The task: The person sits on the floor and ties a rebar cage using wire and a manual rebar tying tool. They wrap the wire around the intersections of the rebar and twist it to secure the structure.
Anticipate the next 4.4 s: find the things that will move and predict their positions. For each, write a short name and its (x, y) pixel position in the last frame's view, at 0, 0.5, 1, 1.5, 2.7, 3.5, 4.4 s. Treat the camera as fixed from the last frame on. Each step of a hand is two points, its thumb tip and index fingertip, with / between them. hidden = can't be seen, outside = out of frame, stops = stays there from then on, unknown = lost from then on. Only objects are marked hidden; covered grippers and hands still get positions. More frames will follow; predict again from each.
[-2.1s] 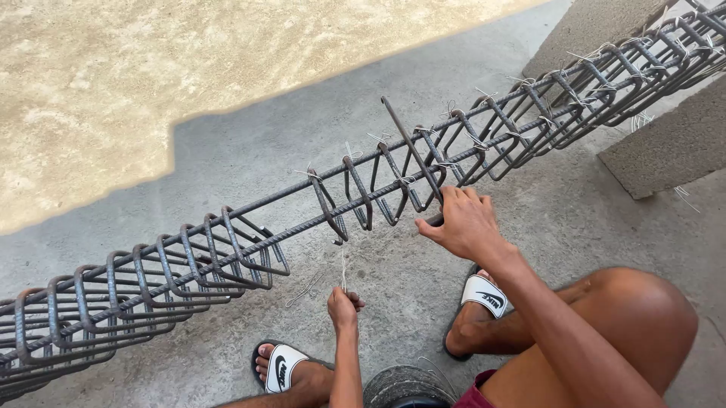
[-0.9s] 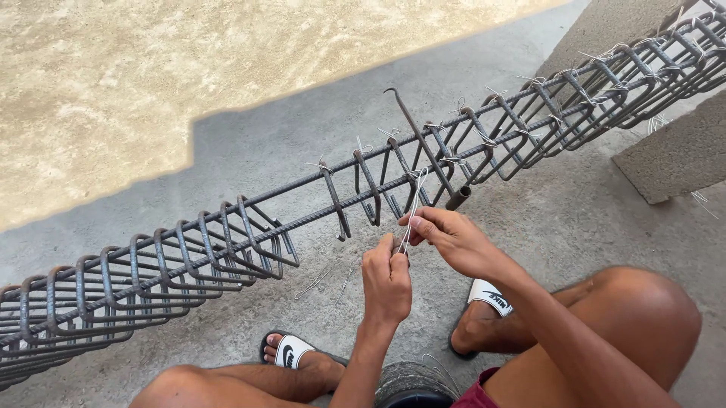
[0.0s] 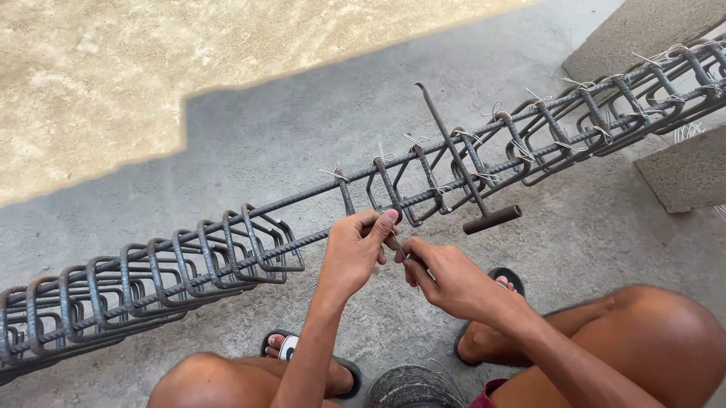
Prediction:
folded piece of tie wire: (400, 248) (400, 254) (387, 248) (380, 242) (388, 245) (387, 252) (383, 239)
left hand: (395, 211)/(397, 237) (379, 213)/(389, 238) (371, 211)/(381, 235) (360, 201)/(372, 227) (367, 207)/(377, 232) (379, 223)/(382, 247) (379, 223)/(378, 233)
right hand: (410, 264)/(407, 270) (411, 264)/(405, 278) (397, 266)/(387, 263) (402, 271)/(388, 264) (406, 261)/(400, 278) (402, 266)/(397, 285) (406, 255)/(414, 277)

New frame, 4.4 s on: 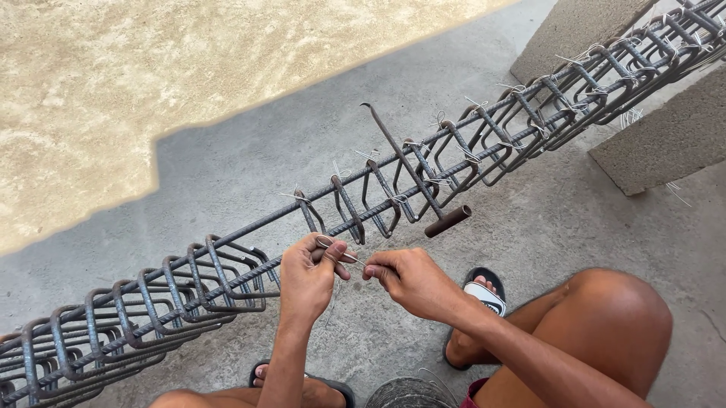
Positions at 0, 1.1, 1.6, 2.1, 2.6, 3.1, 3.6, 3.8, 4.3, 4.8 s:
folded piece of tie wire: (347, 256) (349, 259) (354, 255) (364, 270) (368, 267) (365, 275) (319, 192) (291, 176) (286, 171) (292, 162)
left hand: (342, 241)/(343, 251) (345, 244)/(343, 253) (346, 241)/(345, 252) (290, 251)/(292, 257) (312, 267)/(281, 216) (278, 206)/(284, 196) (285, 217)/(291, 208) (286, 209)/(290, 200) (289, 197)/(289, 184) (289, 189)/(289, 193)
right hand: (370, 269)/(380, 290) (373, 272)/(373, 283) (378, 269)/(379, 274) (385, 285)/(388, 293) (387, 281)/(390, 288) (384, 281)/(399, 293) (336, 237)/(347, 228) (309, 223)/(315, 210) (298, 214)/(307, 205) (296, 204)/(306, 199)

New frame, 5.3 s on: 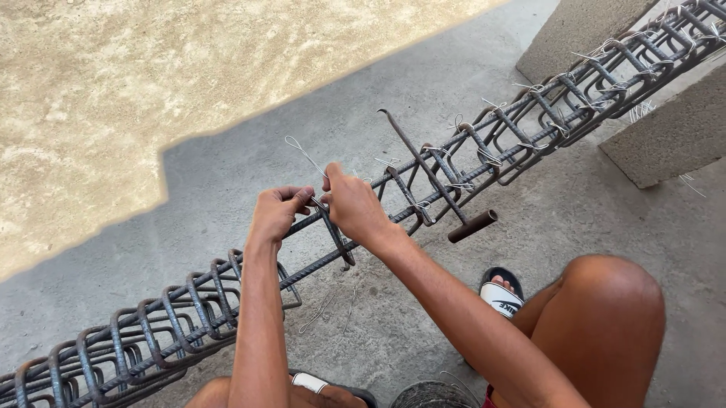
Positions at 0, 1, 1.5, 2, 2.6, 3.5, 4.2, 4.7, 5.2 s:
folded piece of tie wire: (309, 159) (311, 154) (336, 207) (337, 206) (336, 209) (360, 196) (371, 197) (370, 198) (381, 213)
right hand: (325, 197)/(330, 186) (325, 194)/(329, 188) (336, 237)/(359, 241) (336, 253)/(354, 239) (333, 254)/(350, 241) (363, 228)/(379, 232) (375, 239)/(391, 235) (376, 238)/(388, 234) (406, 220)/(418, 233)

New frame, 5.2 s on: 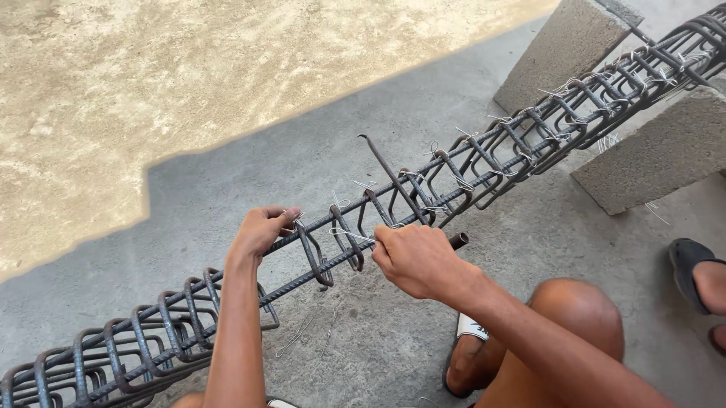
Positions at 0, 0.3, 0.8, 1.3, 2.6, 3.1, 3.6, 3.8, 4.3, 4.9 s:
folded piece of tie wire: (354, 236) (360, 231) (358, 239) (352, 239) (327, 273) (326, 277) (320, 276) stops
left hand: (297, 212)/(297, 215) (301, 216)/(296, 217) (301, 217)/(294, 223) (286, 199)/(274, 215) (305, 262)/(313, 256) (298, 267)/(304, 268) (295, 259)/(301, 264) (295, 255)/(299, 260) (310, 273)/(312, 273) (303, 266)/(306, 263)
right hand: (378, 243)/(391, 256) (383, 246)/(393, 257) (378, 247)/(390, 259) (373, 251)/(379, 259) (339, 280)/(341, 286) (344, 281)/(347, 288) (340, 278)/(343, 291) (338, 280)/(340, 295) (334, 281)/(334, 298) (336, 285)/(334, 302)

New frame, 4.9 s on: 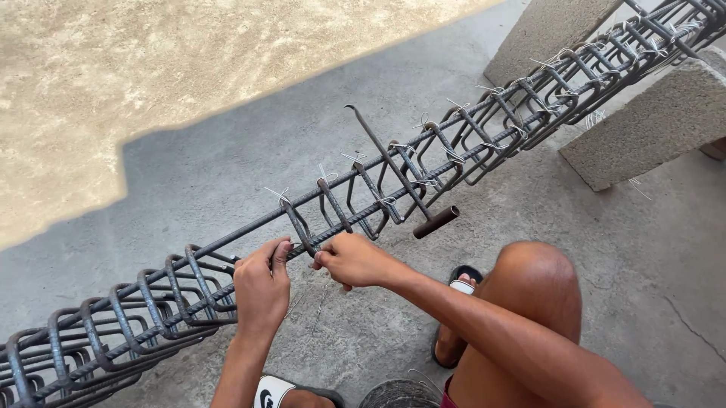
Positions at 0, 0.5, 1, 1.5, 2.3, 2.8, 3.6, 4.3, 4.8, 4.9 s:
T-handled rebar tying hook: (396, 169) (396, 169) (396, 169) (396, 169) (396, 169) (393, 163) (428, 170) (409, 215) (389, 217) (389, 213)
folded piece of tie wire: (304, 249) (299, 248) (304, 251) (313, 248) (303, 248) (298, 236) (302, 239) (294, 241) stops
left hand: (286, 242)/(288, 240) (283, 232)/(293, 238) (300, 260)/(288, 232) (324, 261)/(299, 238) (316, 246)/(302, 228) (312, 237)/(284, 232) (308, 236)/(304, 231) (305, 243)/(300, 241) stops
right hand: (320, 261)/(319, 279) (324, 258)/(333, 262) (326, 256)/(331, 258) (335, 255)/(334, 255) (431, 188)/(438, 186) (423, 223)/(425, 211) (498, 250)/(445, 210) (463, 246)/(444, 232) (445, 237)/(423, 229) (446, 233)/(428, 224)

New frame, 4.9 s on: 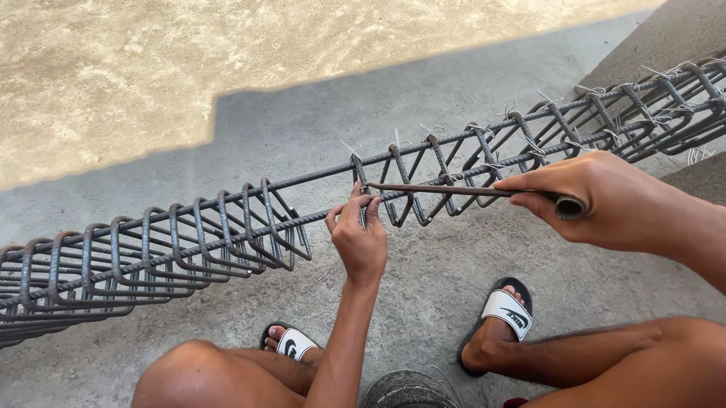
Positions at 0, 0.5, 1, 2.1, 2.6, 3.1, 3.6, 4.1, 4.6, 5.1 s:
T-handled rebar tying hook: (465, 190) (466, 207) (463, 264) (433, 282) (426, 277) (426, 289) (472, 282) (454, 295) (444, 303) (461, 298)
folded piece of tie wire: (365, 195) (372, 196) (375, 207) (374, 202) (378, 198) (383, 205) (384, 203) (376, 198) stops
left hand: (376, 203)/(373, 200) (370, 200)/(370, 203) (360, 196)/(362, 203) (364, 189)/(360, 198) (372, 185)/(357, 194) (376, 190)/(357, 204) (393, 199)/(374, 201) (408, 200)/(373, 195) (407, 196)/(382, 207) (400, 211)/(378, 197)
right hand: (525, 210)/(507, 200) (554, 248)/(504, 208) (516, 310)/(494, 293) (479, 326)/(460, 318) (470, 328)/(454, 319) (465, 338)/(448, 328) (508, 319)/(490, 302) (492, 333)/(477, 321) (483, 342)/(470, 329) (501, 341)/(489, 329)

